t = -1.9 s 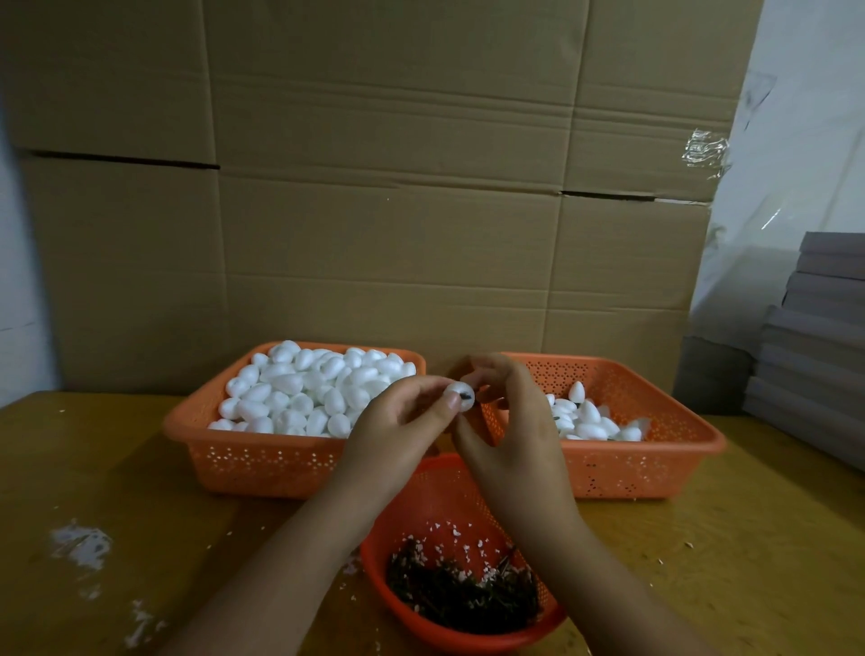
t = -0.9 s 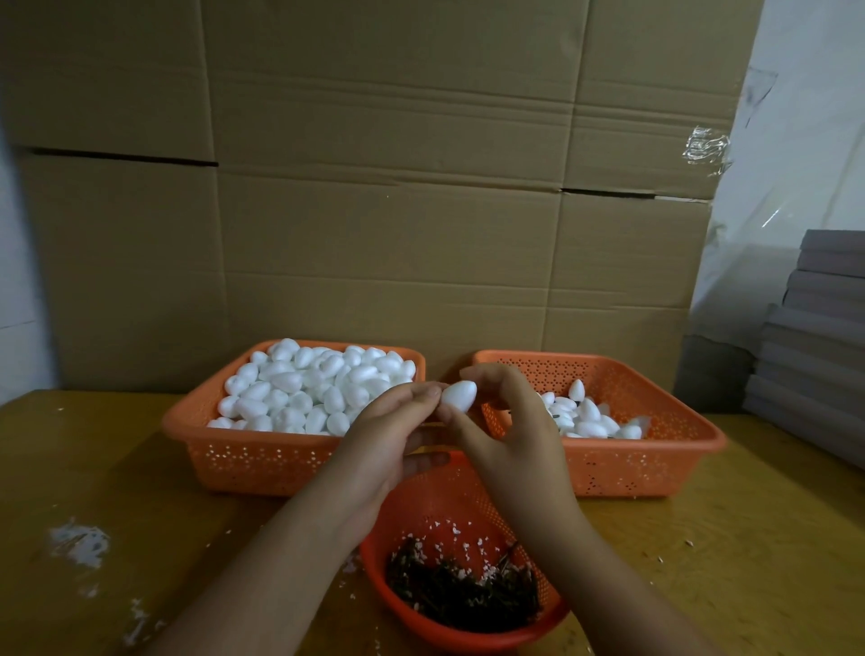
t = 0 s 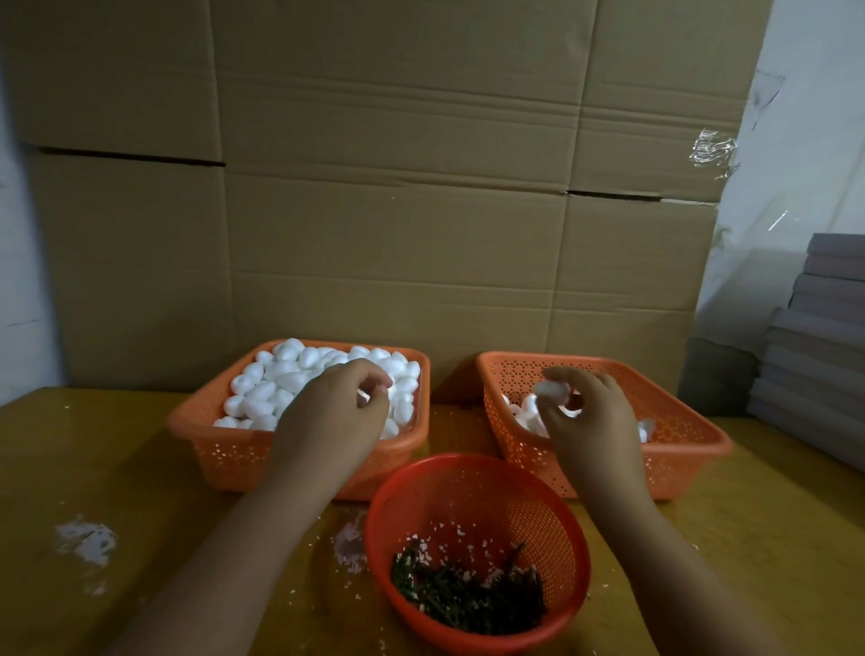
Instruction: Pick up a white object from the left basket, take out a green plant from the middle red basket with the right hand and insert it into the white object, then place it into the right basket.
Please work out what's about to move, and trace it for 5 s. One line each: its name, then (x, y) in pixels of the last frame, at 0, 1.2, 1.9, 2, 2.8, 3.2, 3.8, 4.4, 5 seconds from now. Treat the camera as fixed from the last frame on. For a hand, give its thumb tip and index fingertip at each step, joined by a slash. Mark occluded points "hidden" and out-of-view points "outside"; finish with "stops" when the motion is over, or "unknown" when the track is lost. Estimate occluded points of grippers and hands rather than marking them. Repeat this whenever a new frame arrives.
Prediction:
white foam bud: hidden hidden (415, 404) (449, 409) (437, 446) (457, 433) (443, 424) (468, 425) (465, 427)
round red basket of green stems: (477, 553) (477, 553) (455, 557) stops
left hand: (378, 384)/(393, 382) (370, 415)/(360, 431) (409, 373)/(418, 390) (443, 375)/(464, 396) (440, 429)/(460, 437) (469, 425)/(472, 412) (440, 418)/(471, 420) (477, 435)/(489, 402) (481, 434)/(480, 407)
right hand: (545, 395)/(542, 369) (396, 581)/(388, 558) (375, 595)/(366, 572) (377, 597)/(364, 571) (365, 589)/(354, 542) (366, 574)/(349, 512) (372, 586)/(357, 538) (371, 582)/(352, 525) (368, 585)/(354, 531)

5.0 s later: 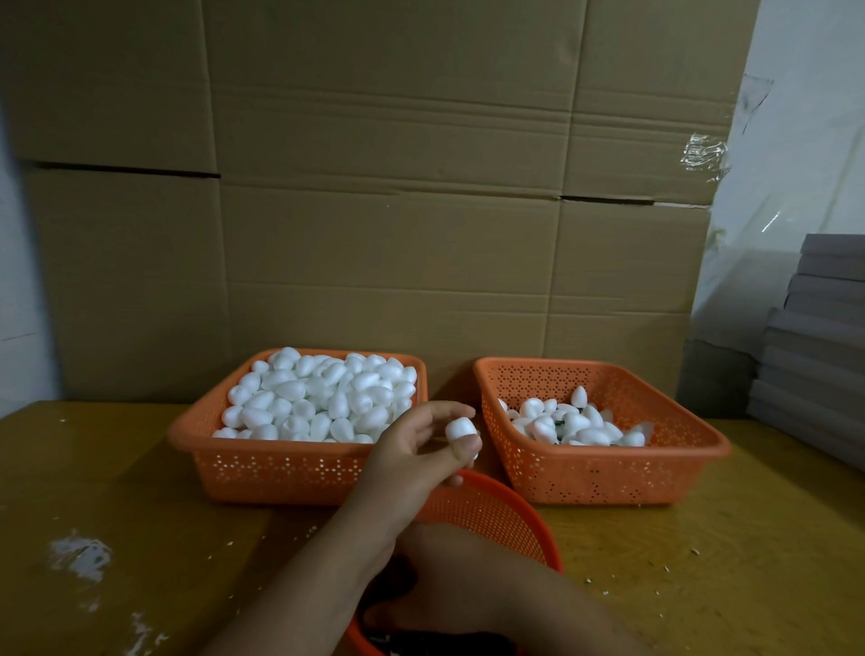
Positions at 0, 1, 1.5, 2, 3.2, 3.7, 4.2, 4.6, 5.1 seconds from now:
white foam bud: (461, 434) (437, 426) (439, 428) (453, 424) (462, 439) (474, 433) (484, 466) (463, 451) (402, 396)
left hand: (477, 440)/(475, 413) (432, 406)/(451, 410) (442, 396)/(467, 425) (463, 422)/(462, 402) (473, 456)/(479, 420) (485, 446)/(490, 412) (501, 437)/(478, 460) (453, 418)/(473, 443) (383, 361)/(424, 392)
right hand: (365, 596)/(351, 541) (382, 570)/(365, 565) (390, 562)/(373, 560) (388, 555)/(370, 541) (393, 548)/(375, 526) (396, 540)/(379, 517) (396, 546)/(385, 527) (390, 556)/(373, 548) (425, 460)/(416, 464)

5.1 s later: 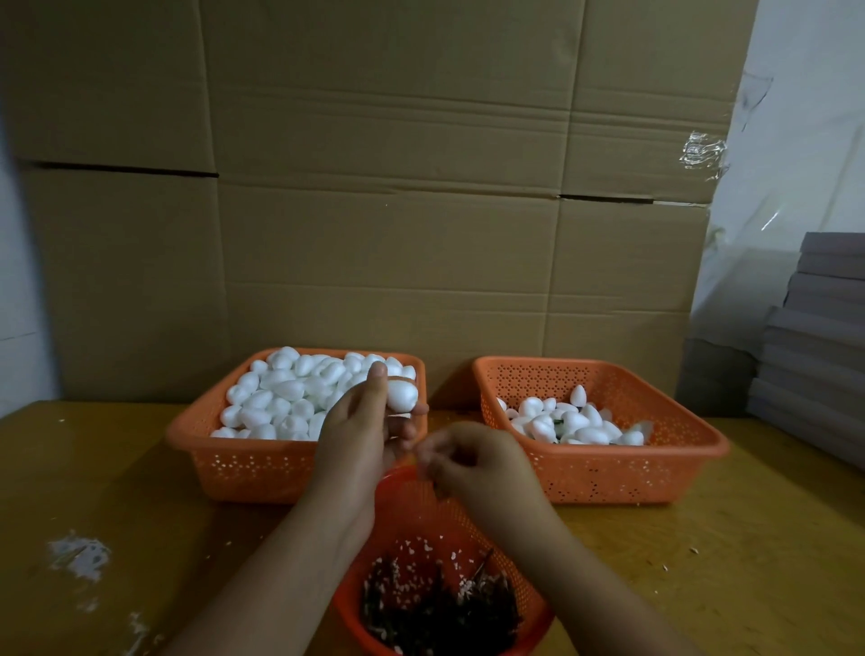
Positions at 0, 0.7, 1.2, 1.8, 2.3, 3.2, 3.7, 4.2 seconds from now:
white foam bud: (400, 395) (435, 433) (437, 441) (404, 422) (420, 403) (438, 414) (438, 410) (430, 415)
small green plant stem: (409, 453) (475, 405) (466, 402) (462, 389) (445, 403) (453, 412) (453, 409) (445, 418)
left hand: (381, 360)/(422, 391) (434, 412)/(466, 419) (456, 401)/(470, 423) (403, 377)/(424, 404) (421, 378)/(437, 387) (433, 382)/(450, 407) (435, 378)/(452, 403) (421, 384)/(442, 400)
right hand: (423, 459)/(414, 463) (493, 388)/(487, 379) (481, 384)/(464, 378) (459, 401)/(465, 382) (465, 405)/(457, 391) (451, 415)/(454, 412) (453, 412)/(453, 413) (449, 419)/(445, 425)

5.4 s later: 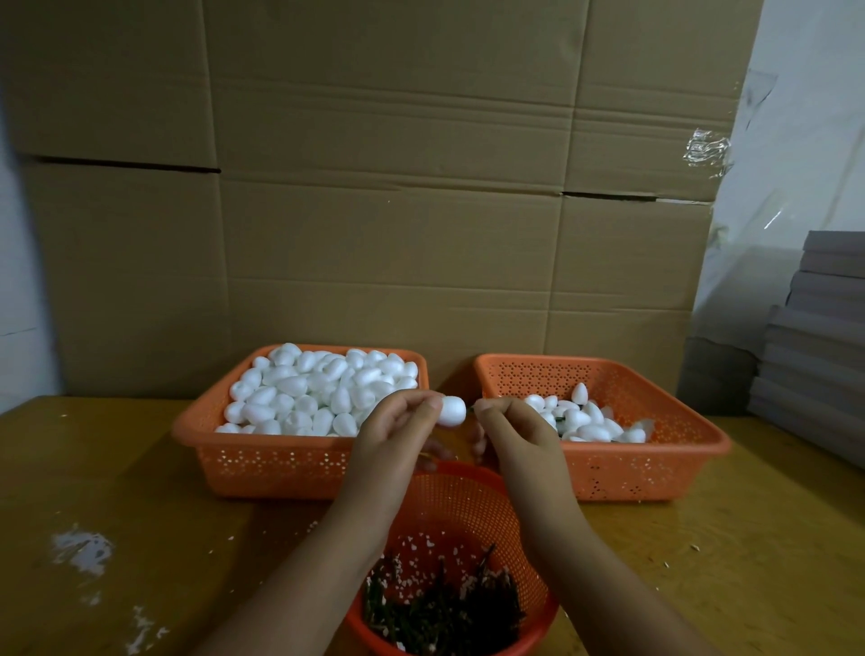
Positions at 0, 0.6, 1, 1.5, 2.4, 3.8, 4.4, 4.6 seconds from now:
white foam bud: (450, 411) (464, 424) (452, 415) (468, 423) (456, 417) hidden hidden hidden
orange rectangular basket full of white buds: (308, 421) (308, 421) (308, 421) (308, 421) (308, 421) (308, 421) (306, 422) (272, 442)
left hand: (436, 400)/(449, 397) (471, 417)/(472, 406) (442, 405)/(469, 400) (452, 411)/(465, 401) (444, 411)/(467, 405) (366, 418)/(369, 417) (383, 418)/(347, 466) (367, 420)/(350, 445)
right hand: (476, 404)/(467, 425) (488, 400)/(487, 436) (480, 409)/(466, 409) (488, 401)/(489, 431) (476, 405)/(465, 401) (364, 606)/(352, 556) (367, 602)/(362, 557) (370, 605)/(359, 560)

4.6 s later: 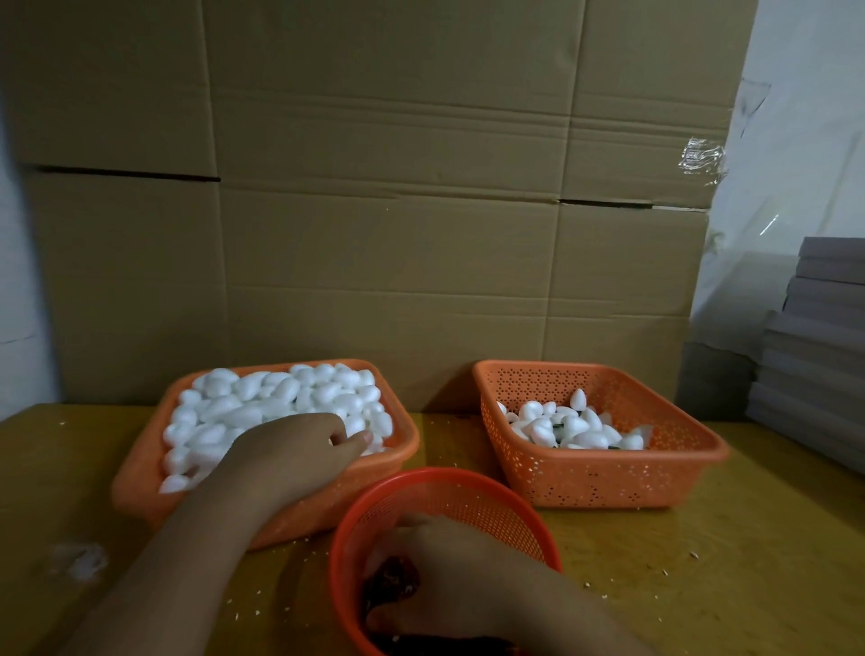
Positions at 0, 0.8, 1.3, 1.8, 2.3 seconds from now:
orange rectangular basket full of white buds: (270, 450) (255, 460) (265, 457) (265, 457) (298, 450)
white foam bud: hidden (322, 422) (331, 393) (291, 360) (198, 396)
left hand: (365, 427)/(348, 452) (336, 416)/(343, 403) (340, 396)/(340, 392) (292, 354)/(294, 363) (210, 391)/(213, 401)

